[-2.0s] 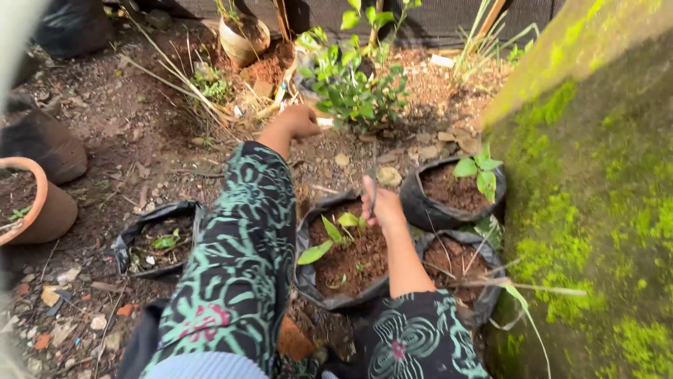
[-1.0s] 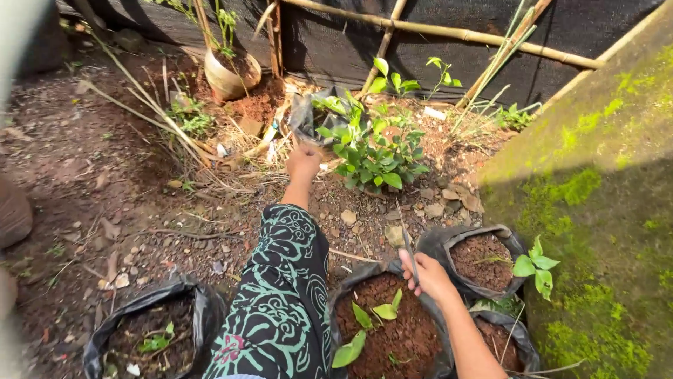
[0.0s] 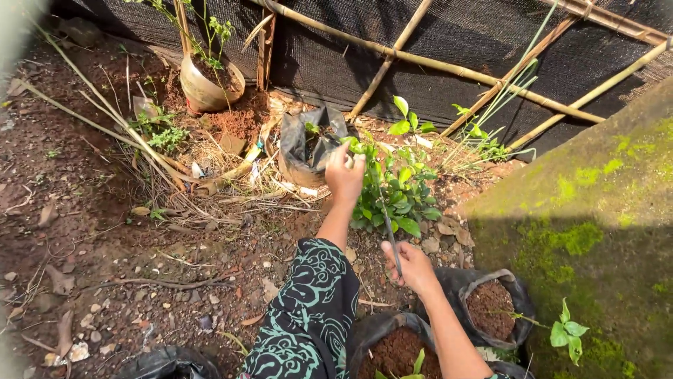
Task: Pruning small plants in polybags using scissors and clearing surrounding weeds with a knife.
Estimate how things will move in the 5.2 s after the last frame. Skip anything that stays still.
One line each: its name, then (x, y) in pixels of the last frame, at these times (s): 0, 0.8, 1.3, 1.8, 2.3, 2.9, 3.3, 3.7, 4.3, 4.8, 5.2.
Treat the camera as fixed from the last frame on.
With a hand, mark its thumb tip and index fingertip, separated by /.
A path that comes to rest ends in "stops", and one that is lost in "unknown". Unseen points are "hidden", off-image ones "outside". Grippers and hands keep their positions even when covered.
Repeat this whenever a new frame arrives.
black-handled scissors: (391, 236) (401, 225) (367, 206) (355, 196) (355, 195) (354, 189) (354, 189) (358, 187) (369, 187) (384, 206) (423, 217)
left hand: (361, 158)/(352, 144) (331, 171)/(331, 173) (322, 179)/(321, 179) (316, 180)/(316, 178) (321, 182)/(318, 179) (321, 186)/(321, 183) (327, 189)/(328, 188) (331, 191)/(331, 190) (309, 190)/(304, 187) (318, 164)/(309, 162) (408, 178)/(394, 174)
right hand: (384, 244)/(387, 260) (397, 235)/(406, 250) (367, 212)/(364, 239) (355, 198)/(355, 226) (356, 203)/(357, 228) (354, 194)/(349, 222) (357, 193)/(348, 221) (360, 193)/(350, 220) (369, 193)/(358, 218) (384, 219)/(372, 239) (422, 229)/(408, 250)

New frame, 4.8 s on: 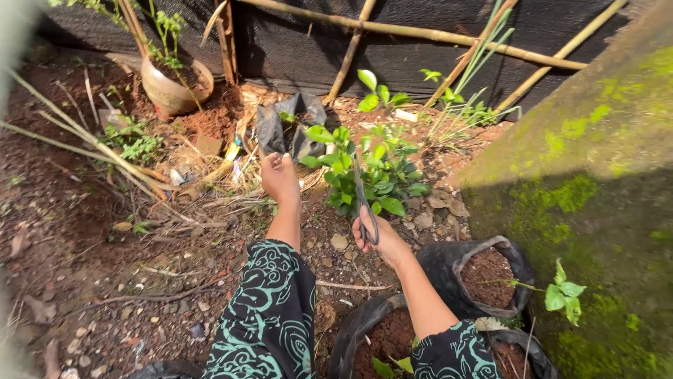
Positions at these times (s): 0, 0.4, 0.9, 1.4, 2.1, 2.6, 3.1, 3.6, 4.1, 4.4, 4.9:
black-handled scissors: (361, 194) (403, 199) (400, 204) (395, 204) (396, 196) (391, 186) stops
left hand: (289, 158)/(280, 158) (383, 160)/(369, 157) (354, 175)/(360, 179) (351, 185)/(356, 186) (353, 187)/(357, 190) (357, 192)/(359, 195) (356, 191)/(358, 194) (354, 188)/(355, 190) (345, 177)/(342, 176) (343, 182)/(341, 180) (355, 189)/(354, 188)
right hand: (361, 207)/(353, 229) (403, 212)/(393, 235) (398, 211)/(399, 237) (387, 205)/(395, 230) (389, 198)/(396, 224) (385, 190)/(394, 215) (384, 187)/(392, 212) (386, 186)/(395, 212) (387, 195)/(389, 224) (386, 194)/(392, 221) (386, 187)/(390, 216)

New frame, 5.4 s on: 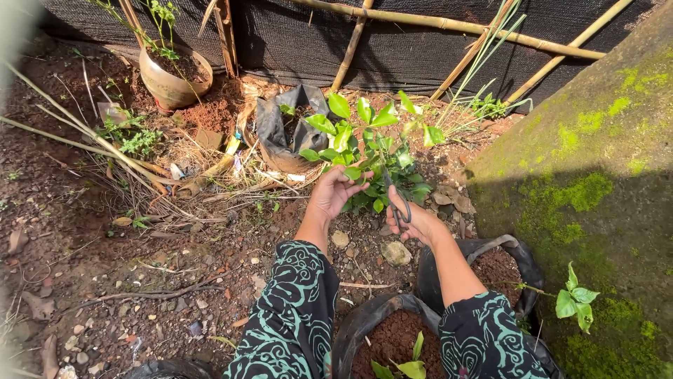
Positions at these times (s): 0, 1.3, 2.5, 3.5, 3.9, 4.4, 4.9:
black-handled scissors: (388, 181) (393, 185) (400, 180) (414, 201) (425, 203) (436, 203) (435, 207)
left hand: (350, 178)/(347, 179) (347, 178)/(346, 175) (350, 181)/(349, 178) (268, 161)/(265, 169) (292, 155)/(295, 162) (318, 155)/(311, 156) (320, 153)/(322, 160)
right hand: (388, 188)/(387, 219) (396, 192)/(392, 224) (400, 188)/(400, 217) (413, 206)/(407, 236) (423, 209)/(416, 238) (431, 210)/(425, 239) (431, 217)/(429, 246)

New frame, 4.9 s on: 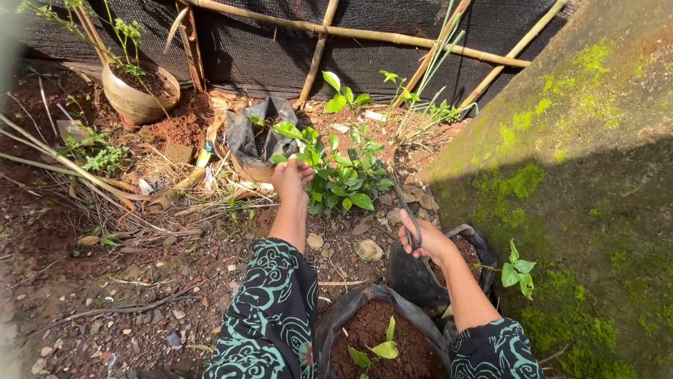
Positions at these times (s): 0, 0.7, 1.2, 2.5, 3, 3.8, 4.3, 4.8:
black-handled scissors: (402, 201) (366, 164) (362, 166) (378, 184) (367, 171) (371, 174) (394, 204) (404, 231)
left hand: (294, 159)/(296, 165) (313, 161)/(312, 158) (307, 160)/(307, 159) (318, 168)/(318, 168) (315, 167)/(315, 167) (300, 172)/(300, 172) (348, 209)/(342, 220) (353, 202)/(355, 203)
right hand: (399, 210)/(399, 237) (362, 168)/(364, 199) (355, 173)/(364, 196) (370, 188)/(380, 212) (361, 177)/(370, 202) (364, 179)/(374, 203) (394, 213)/(401, 236) (404, 241)/(411, 263)

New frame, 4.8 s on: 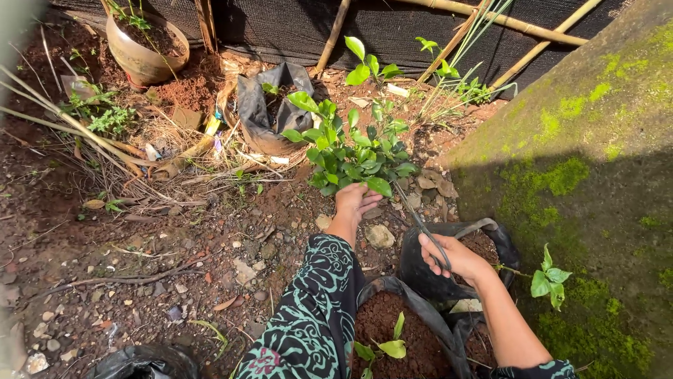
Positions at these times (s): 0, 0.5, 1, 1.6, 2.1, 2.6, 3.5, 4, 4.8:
black-handled scissors: (420, 222) (417, 225) (422, 228) (437, 250) (413, 265) (404, 289) (429, 268) (491, 301) outside
left hand: (366, 185)/(368, 185) (353, 184)/(359, 186) (358, 176)/(357, 168) (335, 188)/(329, 198) outside outside outside (496, 321)/(485, 303) outside
right hand: (419, 234)/(425, 258) (416, 236)/(422, 261) (420, 238)/(424, 263) (432, 261)/(436, 279) (416, 278)/(418, 290) (396, 297)/(411, 309) (425, 302)/(439, 304) (505, 375)/(504, 344) outside

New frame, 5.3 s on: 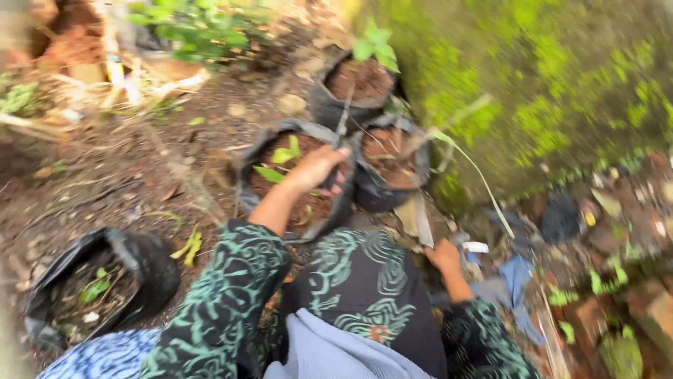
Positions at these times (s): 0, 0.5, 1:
black-handled scissors: (342, 128) (316, 126) (252, 129)
black-handled knife: (426, 234) (458, 208) (277, 104)
left hand: (346, 150)/(342, 160) (324, 153)/(328, 148) (257, 133)/(272, 141)
right hand: (423, 249)/(437, 250) (455, 231)/(458, 242) (272, 157)/(294, 126)

